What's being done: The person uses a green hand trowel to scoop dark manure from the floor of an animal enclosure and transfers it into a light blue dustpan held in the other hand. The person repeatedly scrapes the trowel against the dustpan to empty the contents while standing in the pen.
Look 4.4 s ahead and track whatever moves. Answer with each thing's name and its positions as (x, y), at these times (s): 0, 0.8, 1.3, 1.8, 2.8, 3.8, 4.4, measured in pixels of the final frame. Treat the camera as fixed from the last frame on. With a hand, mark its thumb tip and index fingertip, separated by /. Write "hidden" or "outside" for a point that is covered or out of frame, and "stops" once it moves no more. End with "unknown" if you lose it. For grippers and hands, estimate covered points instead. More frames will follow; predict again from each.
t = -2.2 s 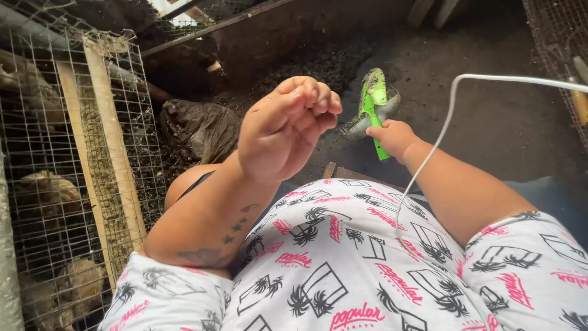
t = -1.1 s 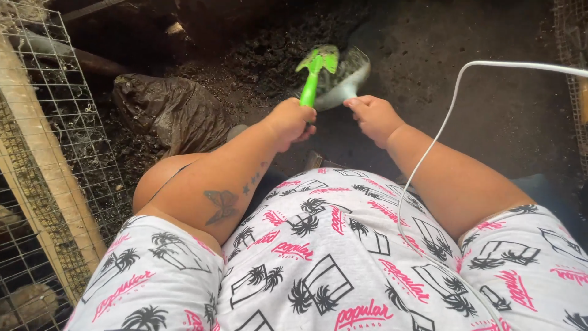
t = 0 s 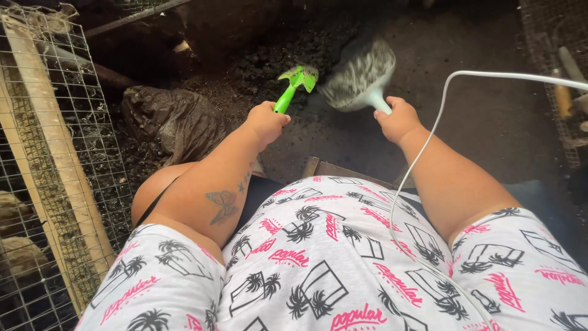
green hand trowel: (293, 86) (326, 86) (290, 62) (297, 70) (289, 73) (303, 85) (294, 74)
light blue dustpan: (361, 79) (340, 98) (320, 99) (376, 32) (356, 41) (353, 79) (350, 59)
left hand: (287, 122)/(279, 112) (301, 121)/(300, 109) (282, 99)/(274, 91) (286, 102)/(278, 88) (282, 105)/(275, 98) (288, 117)/(280, 102) (287, 108)/(278, 96)
right hand: (378, 111)/(391, 100) (363, 123)/(370, 117) (354, 132)/(361, 123) (383, 95)/(396, 85) (370, 97)/(378, 85) (375, 111)/(381, 96) (365, 106)/(377, 94)

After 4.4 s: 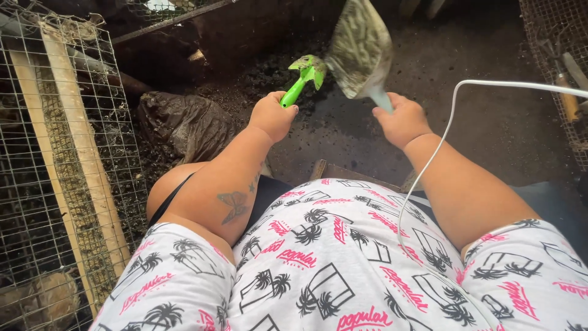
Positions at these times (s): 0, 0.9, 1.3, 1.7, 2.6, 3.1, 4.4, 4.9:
green hand trowel: (304, 78) (299, 82) (307, 71) (311, 51) (295, 52) (331, 51) (294, 56) (305, 66)
light blue dustpan: (361, 53) (367, 44) (392, 53) (383, 57) (359, 77) (371, 72) (359, 52) (371, 34)
left hand: (296, 111)/(288, 100) (291, 110)/(283, 99) (294, 107)/(289, 96) (292, 95)/(292, 85) (290, 88)/(284, 82) (310, 97)/(304, 82) (283, 98)/(275, 77) (289, 104)/(283, 83)
right hand: (373, 109)/(384, 98) (378, 97)/(387, 85) (400, 99)/(401, 102) (407, 90)/(390, 99) (387, 103)/(373, 113) (391, 94)/(374, 104) (386, 98)/(368, 107) (379, 100)/(389, 87)

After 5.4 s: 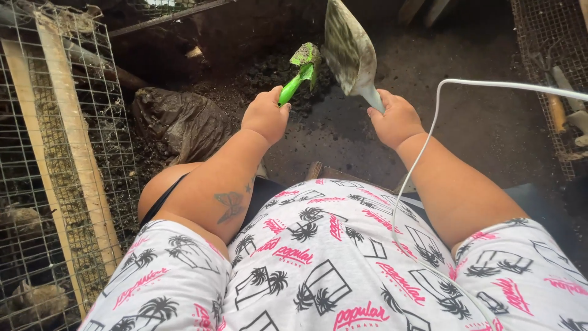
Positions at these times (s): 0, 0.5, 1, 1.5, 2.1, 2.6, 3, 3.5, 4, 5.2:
green hand trowel: (302, 71) (309, 56) (330, 87) (275, 69) (269, 48) (285, 48) (293, 56) (328, 103) (304, 59) (297, 54)
light blue dustpan: (351, 52) (396, 40) (376, 41) (365, 45) (373, 42) (359, 52) (368, 43) (384, 37) (389, 35) (340, 82)
left hand: (288, 106)/(281, 89) (292, 98)/(286, 86) (298, 118)/(302, 96) (272, 97)/(262, 91) (269, 85)/(270, 90) (278, 96)/(279, 93) (283, 101)/(283, 95) (306, 132)/(306, 124) (286, 107)/(288, 96) (281, 95)/(278, 83)
right hand: (368, 109)/(377, 93) (392, 98)/(408, 89) (382, 106)/(393, 90) (382, 106)/(390, 92) (386, 99)/(386, 99) (377, 104)/(375, 104) (384, 97)/(382, 97) (393, 90)/(391, 93) (388, 99)/(392, 97) (394, 108)/(387, 102)

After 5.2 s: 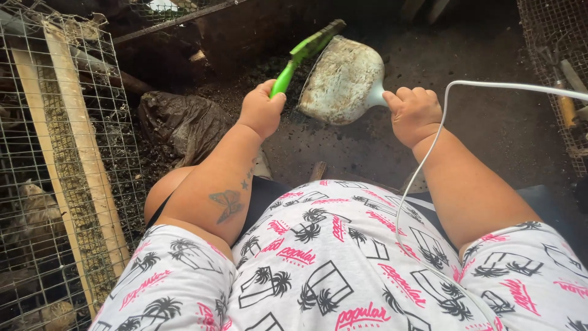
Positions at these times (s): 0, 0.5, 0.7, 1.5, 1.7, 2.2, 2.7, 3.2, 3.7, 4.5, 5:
green hand trowel: (300, 55) (282, 63) (294, 63) (308, 66) (280, 69) (282, 61) (280, 56) (320, 88) (280, 56) (296, 58) (309, 81)
light blue dustpan: (344, 82) (343, 87) (354, 78) (348, 78) (346, 81) (362, 67) (361, 57) (388, 47) (345, 59) (369, 51) (395, 37)
left hand: (284, 97)/(281, 85) (270, 101)/(269, 96) (280, 104)/(278, 94) (291, 106)/(289, 98) (274, 104)/(271, 102) (276, 101)/(271, 95) (268, 93)/(271, 92) (298, 116)/(300, 112) (276, 93)/(276, 95) (288, 99)/(290, 95) (288, 102)/(290, 103)
right hand: (398, 107)/(391, 101) (400, 111)/(392, 105) (407, 107)/(401, 101) (402, 108)/(396, 100) (402, 110)/(394, 104) (411, 104)/(407, 93) (411, 102)/(410, 85) (411, 96)/(422, 80) (387, 104)/(383, 102) (396, 98)/(392, 98) (413, 88)/(410, 89)

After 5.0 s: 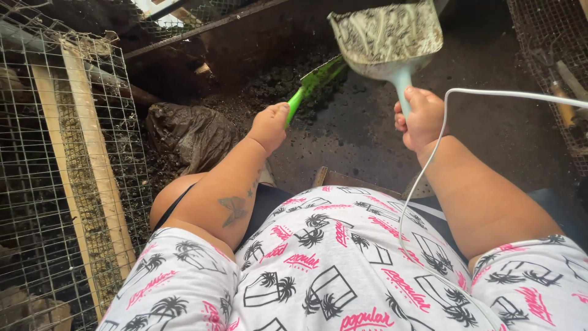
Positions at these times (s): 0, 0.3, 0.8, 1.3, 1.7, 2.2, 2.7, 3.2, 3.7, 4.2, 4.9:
green hand trowel: (308, 87) (291, 87) (307, 90) (311, 96) (297, 81) (335, 63) (324, 54) (298, 62) (289, 69) (285, 70) (288, 82)
light blue dustpan: (389, 42) (380, 42) (355, 47) (347, 56) (400, 51) (384, 64) (364, 80) (381, 56) (379, 56) (345, 77) (345, 81)
left hand: (287, 108)/(289, 109) (284, 123)/(278, 111) (287, 126)/(287, 106) (288, 128)/(290, 108) (285, 119)/(280, 103) (309, 111)/(306, 94) (296, 103)/(291, 78) (294, 98)/(285, 89) (286, 98)/(280, 98) (281, 102)/(282, 101) (281, 108)/(284, 110)
right hand: (408, 90)/(405, 92) (395, 96)/(397, 93) (385, 101)/(395, 82) (378, 109)/(383, 91) (418, 89)/(413, 93) (408, 97)/(388, 105) (400, 110)/(381, 119) (420, 98)/(394, 108) (400, 98)/(393, 101) (377, 112)/(377, 111) (378, 112)/(376, 113)

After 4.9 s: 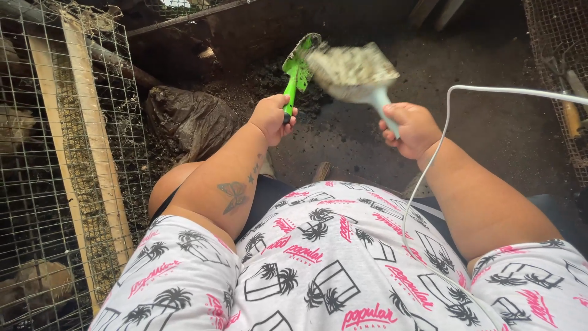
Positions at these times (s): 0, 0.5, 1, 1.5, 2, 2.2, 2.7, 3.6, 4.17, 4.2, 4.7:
green hand trowel: (296, 72) (296, 72) (301, 70) (289, 59) (305, 68) (308, 77) (305, 70) (293, 90) stops
light blue dustpan: (355, 74) (350, 85) (359, 78) (346, 85) (376, 60) (412, 39) (388, 54) (376, 107) (382, 112) (382, 112) (362, 100)
left hand: (287, 99)/(289, 101) (286, 98)/(289, 101) (291, 99)/(292, 98) (284, 94)/(286, 92) (296, 101)/(297, 97) (298, 109)/(298, 104) (299, 103)/(294, 96) (289, 109)/(282, 106) (293, 105)/(283, 104) stops
right hand: (386, 109)/(383, 110) (378, 114)/(378, 117) (386, 108)/(384, 113) (377, 113)/(374, 119) (397, 98)/(394, 103) (411, 94)/(409, 100) (397, 107)/(405, 103) (397, 124)/(405, 123) (406, 125)/(412, 125) (406, 126)/(413, 126) (384, 112)/(389, 113)

